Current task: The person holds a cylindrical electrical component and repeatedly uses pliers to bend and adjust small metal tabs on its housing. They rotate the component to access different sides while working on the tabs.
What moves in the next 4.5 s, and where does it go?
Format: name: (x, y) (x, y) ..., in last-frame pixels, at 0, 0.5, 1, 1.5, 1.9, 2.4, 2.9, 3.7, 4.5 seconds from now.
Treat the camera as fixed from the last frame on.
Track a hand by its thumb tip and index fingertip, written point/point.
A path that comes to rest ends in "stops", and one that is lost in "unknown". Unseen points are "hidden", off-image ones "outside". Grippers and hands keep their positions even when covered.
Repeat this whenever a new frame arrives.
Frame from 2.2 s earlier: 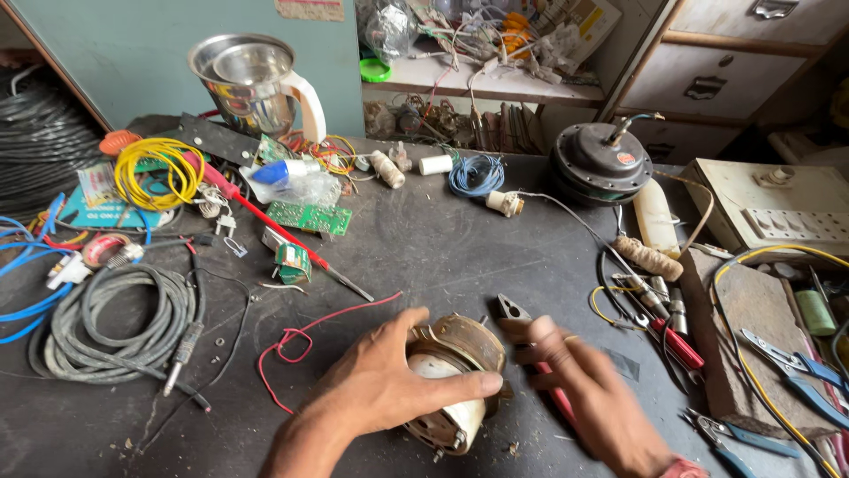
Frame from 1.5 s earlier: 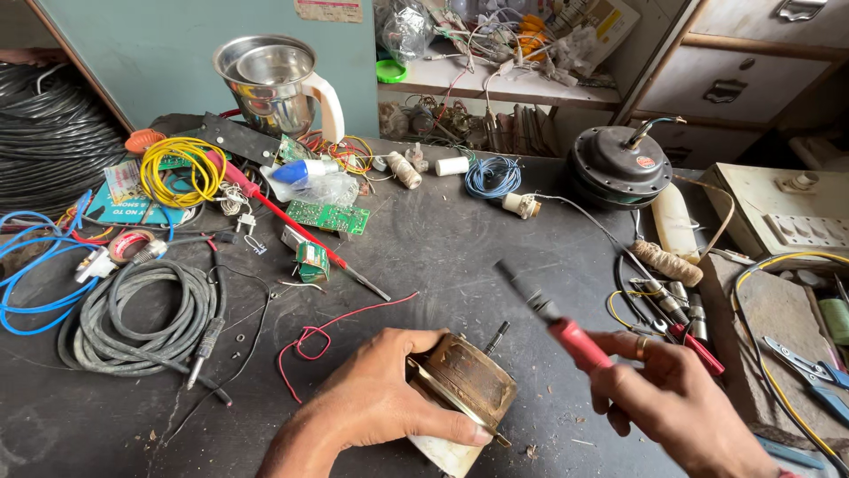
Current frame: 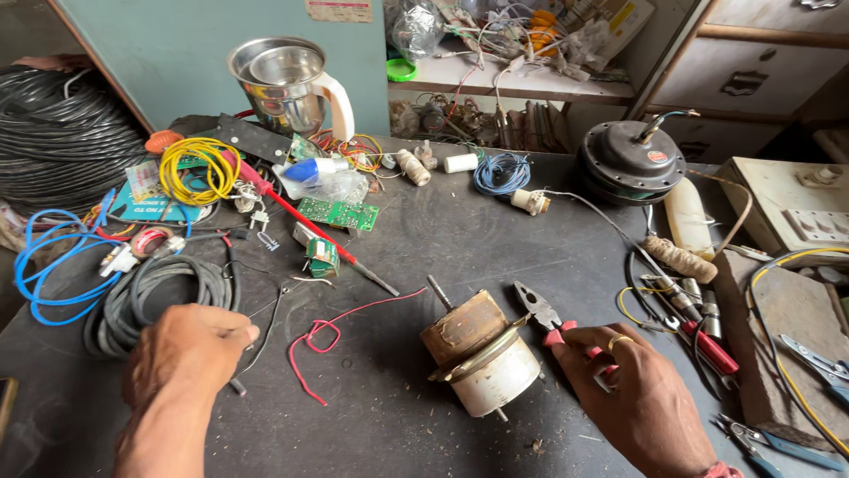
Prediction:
cylindrical white and brown motor: (479, 355) (479, 355) (479, 355) (479, 355) (479, 355) (479, 355) (479, 355) (496, 354) (470, 340)
left hand: (253, 330)/(244, 322) (269, 290)/(265, 280) (291, 293)/(289, 284) (531, 337)/(531, 332) (523, 356)/(532, 351) (507, 326)/(504, 313) (512, 341)/(503, 321) (523, 371)/(492, 298) (479, 320)/(445, 285)
right hand: (560, 353)/(565, 333) (550, 362)/(560, 339) (552, 358)/(563, 337) (533, 378)/(539, 355) (544, 383)/(543, 354) (566, 450)/(569, 437) (568, 392)/(570, 381) (540, 451)/(534, 442) (521, 379)/(506, 377)

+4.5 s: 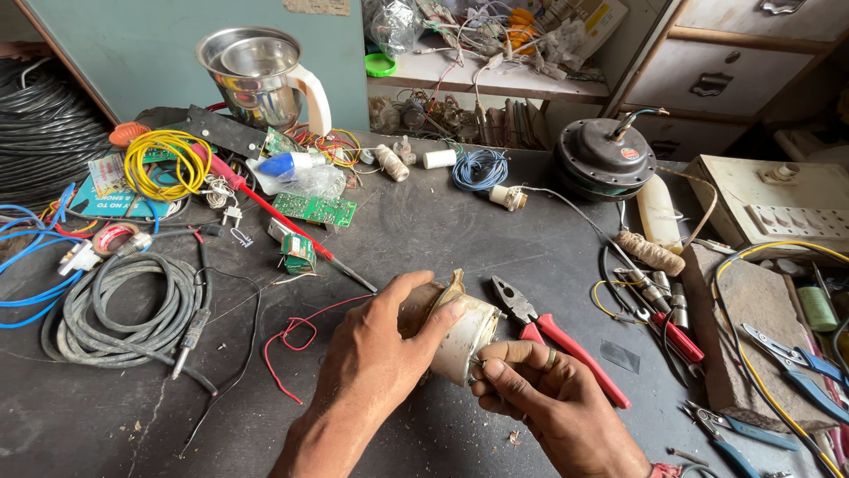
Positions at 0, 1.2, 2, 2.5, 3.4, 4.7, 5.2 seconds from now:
left hand: (457, 309)/(424, 275) (462, 315)/(387, 313) (471, 317)/(392, 321) (467, 316)/(390, 310) (465, 317)/(388, 307) (469, 317)/(390, 323) (470, 318)/(390, 319)
right hand: (499, 367)/(484, 366) (527, 441)/(530, 420) (501, 377)/(500, 354) (548, 341)/(520, 355) (550, 348)/(511, 403) (490, 366)/(488, 369) (487, 367)/(489, 353)

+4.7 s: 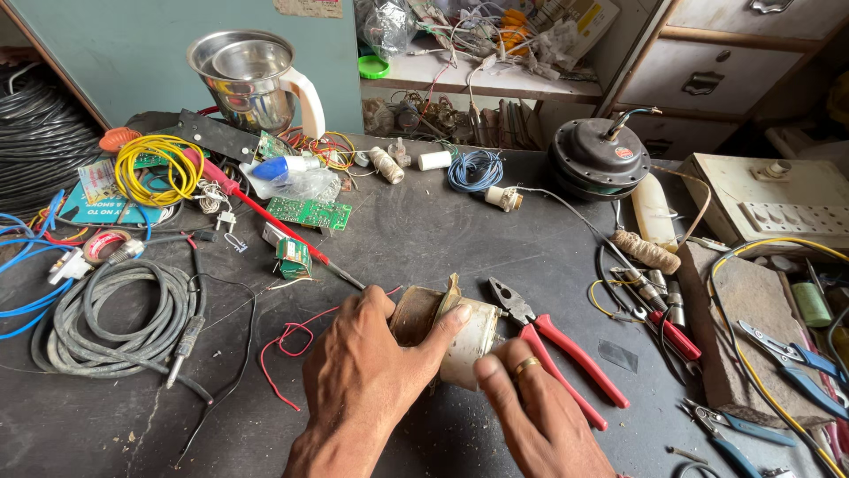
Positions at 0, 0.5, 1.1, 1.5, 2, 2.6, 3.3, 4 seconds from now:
small steel wrench: (630, 304) (630, 304) (630, 304) (650, 318) (655, 313) (637, 358) (616, 313) (516, 351)
curved black wire pieces: (604, 280) (604, 280) (604, 280) (604, 280) (604, 280) (632, 357) hidden hidden
left hand: (465, 321)/(386, 329) (467, 322)/(387, 325) (466, 322)/(387, 327) (466, 323)/(390, 324) (468, 321)/(391, 321) (470, 323)/(390, 331) (495, 355)/(403, 294) (477, 384)/(413, 281)
right hand: (487, 370)/(486, 373) (485, 371)/(486, 357) (623, 343)/(634, 333) (675, 348)/(666, 324) (662, 347)/(659, 324) (609, 353)/(609, 335) (605, 335)/(600, 316) (536, 360)/(522, 335)

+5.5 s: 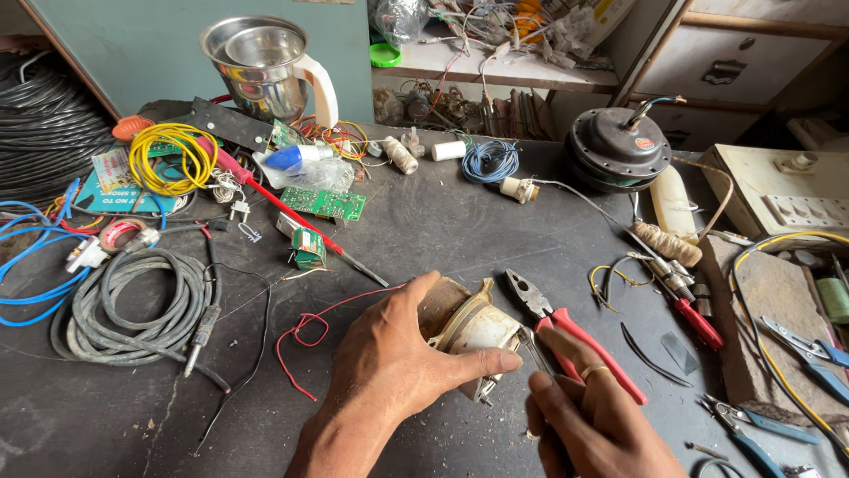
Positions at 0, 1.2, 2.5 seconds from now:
small steel wrench: (536, 353) (643, 325) (529, 307)
right hand: (531, 371)/(527, 341) (604, 322)/(603, 307) (532, 319)/(519, 247)

